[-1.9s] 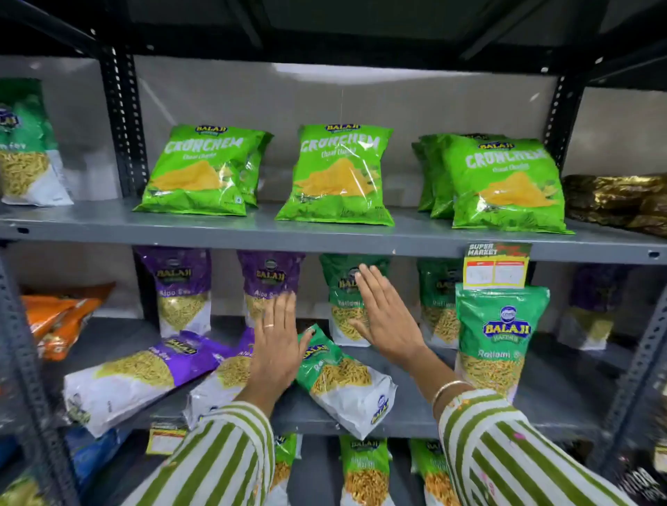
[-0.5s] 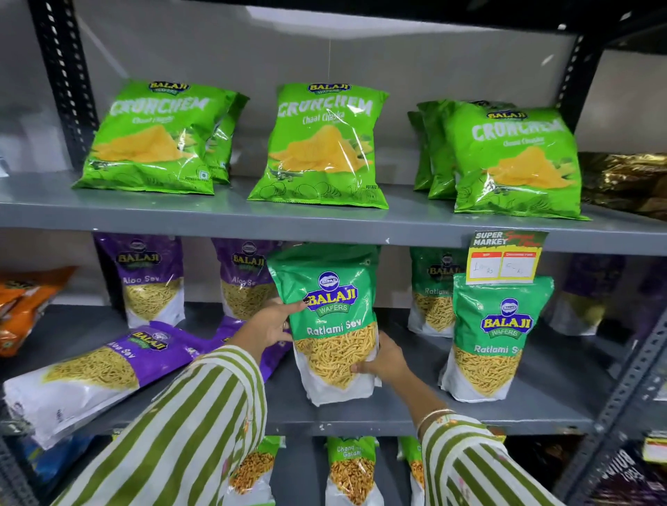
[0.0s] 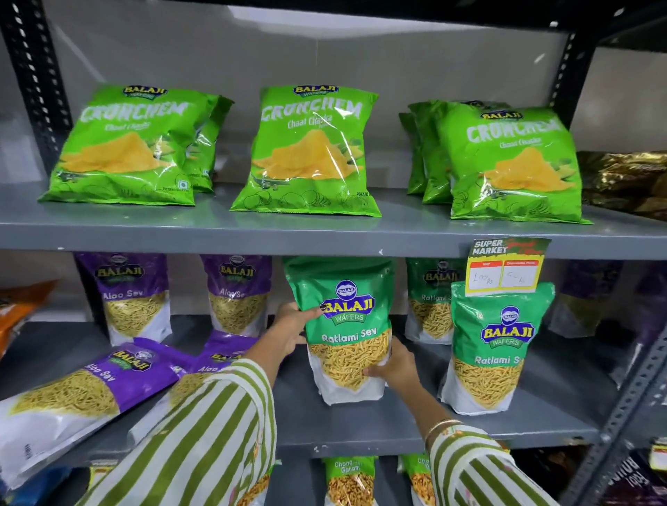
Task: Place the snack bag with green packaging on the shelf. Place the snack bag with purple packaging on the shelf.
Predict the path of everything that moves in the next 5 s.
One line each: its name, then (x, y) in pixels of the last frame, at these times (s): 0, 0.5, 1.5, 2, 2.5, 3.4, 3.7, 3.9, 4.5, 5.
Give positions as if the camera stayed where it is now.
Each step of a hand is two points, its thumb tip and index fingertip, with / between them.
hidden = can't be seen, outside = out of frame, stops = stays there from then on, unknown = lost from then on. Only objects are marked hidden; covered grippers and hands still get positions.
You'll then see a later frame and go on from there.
green Ratlami Sev bag: (345, 329) (367, 324) stops
purple Aloo Sev bag: (198, 378) (198, 378) (154, 408) (190, 350) (252, 324) (261, 323) stops
purple Aloo Sev bag: (78, 402) (78, 402) (78, 402) (78, 402) (78, 402) (95, 399) (66, 405) (51, 410) (74, 372) (113, 332)
left hand: (325, 314)/(325, 309) (349, 316)/(340, 308) (183, 433)/(176, 432) (205, 397)/(197, 373) (249, 369)/(234, 334) (69, 378)/(54, 366) (41, 391)/(38, 409) (26, 419)/(22, 427) (36, 448)/(24, 419) (86, 383)/(93, 358)
right hand: (364, 373)/(378, 344) (375, 370)/(393, 347) (211, 434)/(219, 439) (234, 402)/(258, 372) (269, 378)/(297, 337) (158, 387)/(170, 406) (72, 403)/(62, 433) (59, 415)/(46, 437) (26, 442)/(118, 385) (102, 384)/(151, 337)

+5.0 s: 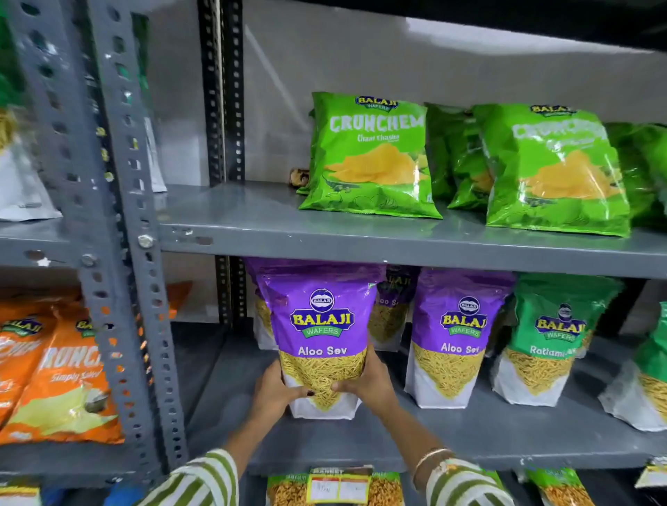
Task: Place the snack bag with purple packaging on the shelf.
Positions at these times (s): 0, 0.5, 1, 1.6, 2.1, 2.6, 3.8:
purple Aloo Sev bag: (455, 338) (455, 338) (455, 338) (455, 338) (455, 338) (455, 338) (422, 354)
purple Aloo Sev bag: (321, 340) (326, 336) (280, 350) (276, 350) (277, 349) (272, 350) (269, 353)
left hand: (318, 392)/(301, 365) (313, 407)/(295, 372) (260, 428)/(248, 392) (259, 428)/(241, 396) (257, 429)/(239, 399) (264, 431)/(233, 389) (417, 416)/(370, 382)
right hand: (328, 392)/(347, 345) (327, 406)/(347, 365) (269, 407)/(312, 364) (258, 262)/(271, 251) (274, 406)/(302, 380) (338, 414)/(359, 394) (434, 314)/(459, 305)

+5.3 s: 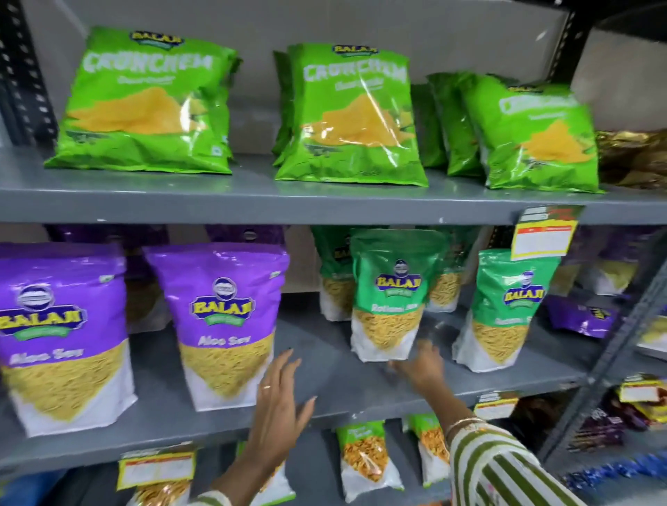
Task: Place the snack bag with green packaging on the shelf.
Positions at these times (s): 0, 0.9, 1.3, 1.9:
green Ratlami Sev bag: (392, 295) (370, 317) (369, 317) (359, 315)
left hand: (315, 397)/(299, 359) (364, 374)/(334, 359) (355, 376)/(329, 363) (349, 382)/(331, 360)
right hand: (384, 363)/(414, 344) (381, 280)/(409, 259) (358, 248)/(368, 250) (400, 354)/(395, 356)

